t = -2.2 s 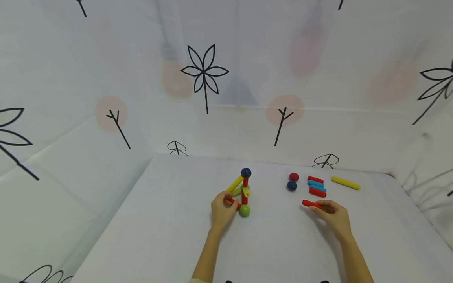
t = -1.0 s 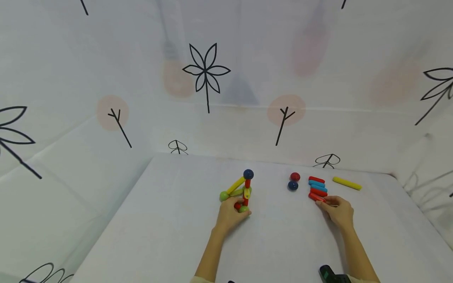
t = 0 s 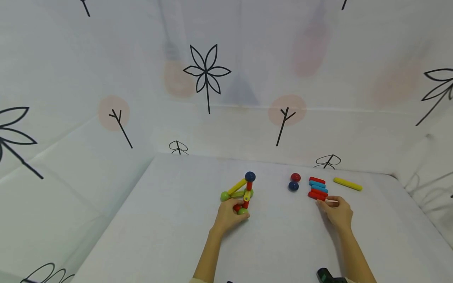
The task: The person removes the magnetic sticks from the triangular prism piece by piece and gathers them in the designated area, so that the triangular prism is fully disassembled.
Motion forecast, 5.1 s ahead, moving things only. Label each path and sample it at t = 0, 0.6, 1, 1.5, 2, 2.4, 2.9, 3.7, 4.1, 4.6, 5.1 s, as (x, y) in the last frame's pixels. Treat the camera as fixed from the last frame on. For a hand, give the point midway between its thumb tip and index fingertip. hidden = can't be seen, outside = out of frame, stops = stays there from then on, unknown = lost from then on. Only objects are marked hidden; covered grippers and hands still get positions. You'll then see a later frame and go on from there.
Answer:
long yellow magnetic stick: (247, 196) (249, 197) (250, 198) (250, 197) (250, 200) (260, 199) (269, 197) (266, 202) (265, 203) (271, 196) (291, 197)
dark blue magnetic ball: (250, 177) (254, 179) (256, 180) (256, 180) (255, 180) (255, 179) (256, 181) (252, 184) (250, 186) stops
short red magnetic stick: (249, 186) (252, 188) (255, 189) (254, 189) (254, 189) (255, 189) (254, 189) (250, 194) (248, 195) stops
green magnetic ball: (225, 196) (228, 195) (229, 195) (229, 195) (229, 195) (229, 195) (229, 195) (230, 186) stops
left hand: (253, 211) (253, 211) (253, 212) (253, 213) (254, 213) (254, 213) (253, 213) (252, 202) stops
right hand: (332, 200) (296, 196) (277, 194) (258, 198) (253, 203) (267, 201) (280, 199) (279, 205) (278, 206) (284, 201) (306, 199)

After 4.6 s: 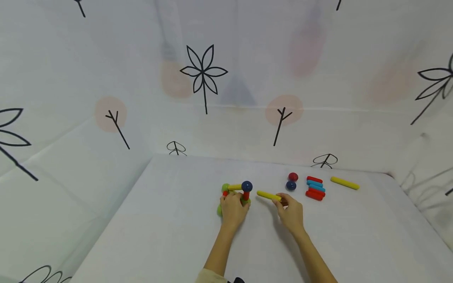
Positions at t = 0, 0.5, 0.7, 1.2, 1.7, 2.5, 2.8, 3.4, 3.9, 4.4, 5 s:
long yellow magnetic stick: (269, 196) (288, 197) (307, 196) (333, 195) (341, 189) stops
right hand: (282, 200) (304, 198) (321, 198) (347, 198) (356, 193) (362, 193) (365, 192) (365, 191) (319, 182) (269, 188) (252, 193)

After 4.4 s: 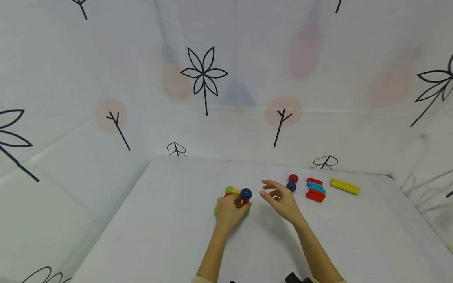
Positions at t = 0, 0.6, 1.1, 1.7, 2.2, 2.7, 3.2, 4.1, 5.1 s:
dark blue magnetic ball: (246, 194) (246, 193) (248, 195) (250, 194) (252, 197) (262, 193) (286, 194) (289, 196) (290, 201)
long yellow magnetic stick: (236, 192) (238, 191) hidden hidden hidden (244, 196) (245, 195) (243, 195) (240, 195)
left hand: (254, 204) (251, 195) (254, 195) (255, 196) (252, 197) (253, 196) (254, 197) (253, 198) (251, 211)
right hand: (269, 189) (252, 195) (253, 196) (255, 195) (256, 195) (268, 192) (293, 192) (297, 195) (286, 199)

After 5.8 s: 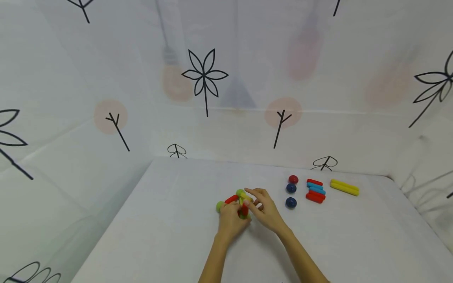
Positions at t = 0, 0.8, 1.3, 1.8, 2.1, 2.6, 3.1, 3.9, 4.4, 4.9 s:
long yellow magnetic stick: (246, 197) (253, 200) (259, 203) (259, 205) (259, 204) (263, 210) (295, 207) (341, 203) (345, 199) (342, 193)
short red magnetic stick: (245, 210) (245, 210) (240, 209) (239, 207) (239, 208) (239, 208) (232, 204) stops
green magnetic ball: (240, 193) (246, 194) (246, 194) (246, 194) (248, 195) (247, 195) (246, 194) (248, 195) stops
left hand: (253, 217) (252, 219) (249, 215) (248, 216) (248, 217) (249, 216) (241, 208) stops
right hand: (252, 198) (260, 205) (270, 207) (269, 210) (270, 211) (277, 213) (310, 207) (357, 205) (362, 203) (362, 199)

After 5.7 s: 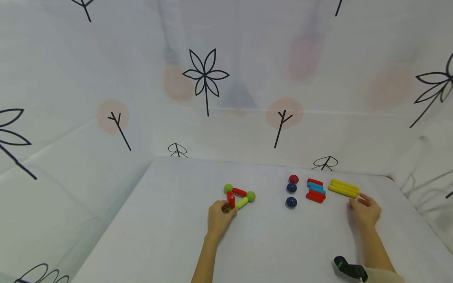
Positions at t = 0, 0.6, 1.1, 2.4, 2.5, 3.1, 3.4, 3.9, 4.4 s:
short red magnetic stick: (232, 202) (243, 202) (245, 202) (257, 211) (257, 211) (259, 202) (277, 197) (321, 196) (317, 205)
green magnetic ball: (251, 197) (258, 193) stops
red and green magnetic stick-and-ball frame: (238, 198) (245, 196) stops
left hand: (240, 208) (250, 210) stops
right hand: (365, 197) (287, 191) (251, 202) (264, 214) (264, 215) (267, 205) (286, 198) (330, 199) (333, 206)

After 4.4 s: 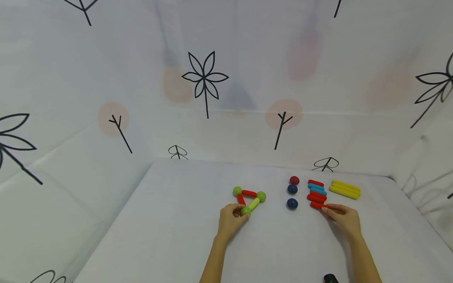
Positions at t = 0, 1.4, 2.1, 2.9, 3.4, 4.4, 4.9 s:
green magnetic ball: (261, 197) (260, 201) (261, 212) (262, 214) (263, 215) (271, 223) (295, 220)
left hand: (253, 213) (250, 217) (246, 217) (247, 215) (247, 215) (244, 212) (244, 213)
right hand: (334, 207) (307, 200) (266, 213) (266, 215) (265, 216) (277, 223) (300, 221)

